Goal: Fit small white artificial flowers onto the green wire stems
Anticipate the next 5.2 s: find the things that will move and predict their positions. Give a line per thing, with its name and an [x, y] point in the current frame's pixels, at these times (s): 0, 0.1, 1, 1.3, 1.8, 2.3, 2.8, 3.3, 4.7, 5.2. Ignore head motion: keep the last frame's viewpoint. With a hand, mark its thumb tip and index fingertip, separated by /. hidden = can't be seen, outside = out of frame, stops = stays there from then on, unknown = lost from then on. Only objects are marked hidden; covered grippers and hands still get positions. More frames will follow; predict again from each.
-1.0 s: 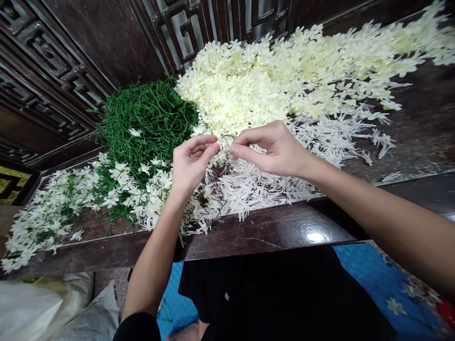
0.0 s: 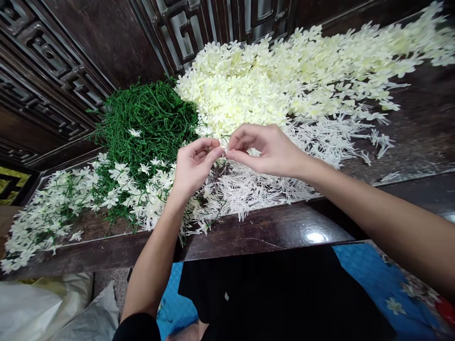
left hand: [224, 150]/[222, 149] [224, 150]/[222, 148] [226, 149]/[222, 146] [224, 147]/[224, 145] [227, 149]/[219, 146] [224, 147]/[224, 147] [224, 149]/[217, 142] [234, 155]/[223, 150] [230, 153]/[223, 150] [227, 147]/[224, 149]
right hand: [226, 158]/[227, 155] [226, 156]/[227, 150] [223, 157]/[227, 157] [224, 154]/[228, 156] [228, 153]/[227, 157] [228, 154]/[227, 157] [223, 173]/[223, 140] [225, 160]/[224, 158] [224, 161]/[228, 154] [227, 154]/[230, 149]

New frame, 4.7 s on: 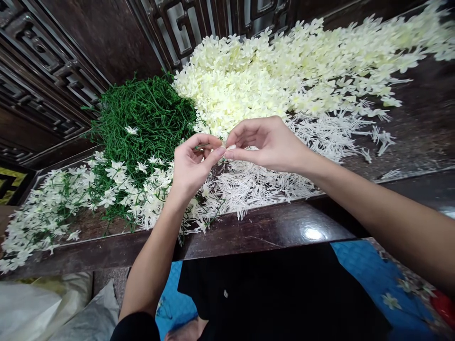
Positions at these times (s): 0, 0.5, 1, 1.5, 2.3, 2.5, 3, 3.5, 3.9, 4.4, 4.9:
left hand: [228, 150]/[221, 148] [225, 145]/[222, 147] [199, 131]/[198, 122] [221, 141]/[216, 132] [225, 149]/[225, 151] [219, 147]/[221, 148] [222, 147]/[224, 149] [223, 147]/[224, 151] stops
right hand: [222, 159]/[227, 151] [225, 152]/[228, 147] [229, 154]/[229, 144] [220, 158]/[227, 145] [225, 151]/[237, 132] [224, 151]/[237, 134] [225, 151]/[236, 137] [224, 151]/[237, 138] [227, 154]/[241, 140] [232, 153]/[255, 143] [233, 152]/[260, 145]

